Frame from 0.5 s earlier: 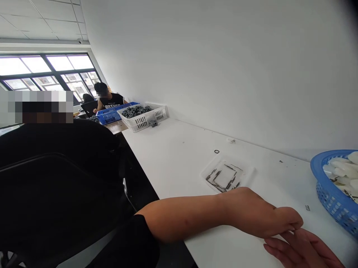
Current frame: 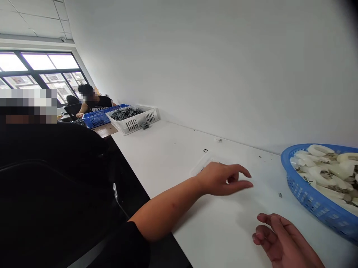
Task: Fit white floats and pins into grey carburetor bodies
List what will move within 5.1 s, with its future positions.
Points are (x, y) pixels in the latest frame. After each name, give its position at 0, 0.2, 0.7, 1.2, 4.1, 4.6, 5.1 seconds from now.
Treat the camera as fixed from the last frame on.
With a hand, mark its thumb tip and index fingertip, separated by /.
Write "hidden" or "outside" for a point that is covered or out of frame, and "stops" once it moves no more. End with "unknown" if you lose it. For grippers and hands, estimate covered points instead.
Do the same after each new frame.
grey carburetor body: (145, 126) (145, 126) (145, 126) (145, 126) (148, 128) (159, 138) (194, 161)
left hand: (250, 186)/(247, 177) (230, 163)/(228, 161) (222, 156)/(221, 159) (234, 169)/(228, 170) (149, 130)/(147, 127) (156, 141)/(156, 137) (184, 167)/(183, 162)
right hand: (267, 213)/(268, 219) (266, 213)/(267, 221) (274, 217)/(269, 226) (265, 225)/(265, 233) unknown

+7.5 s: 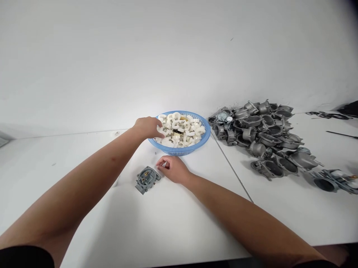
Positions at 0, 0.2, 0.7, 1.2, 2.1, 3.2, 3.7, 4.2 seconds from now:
white plastic float: hidden hidden (149, 125) (129, 165) hidden (150, 174) stops
left hand: (165, 137)/(160, 127) (169, 137)/(162, 128) (157, 132)/(150, 120) (140, 168)/(125, 160) (147, 180)/(144, 175) (147, 197)/(154, 164) (149, 193)/(155, 164) (150, 191)/(155, 161)
right hand: (159, 168)/(157, 167) (158, 169)/(156, 168) (159, 168)/(157, 163) (157, 166)/(157, 164) (141, 185)/(143, 164) (148, 182)/(142, 165) (150, 178)/(144, 164) (152, 180)/(149, 165)

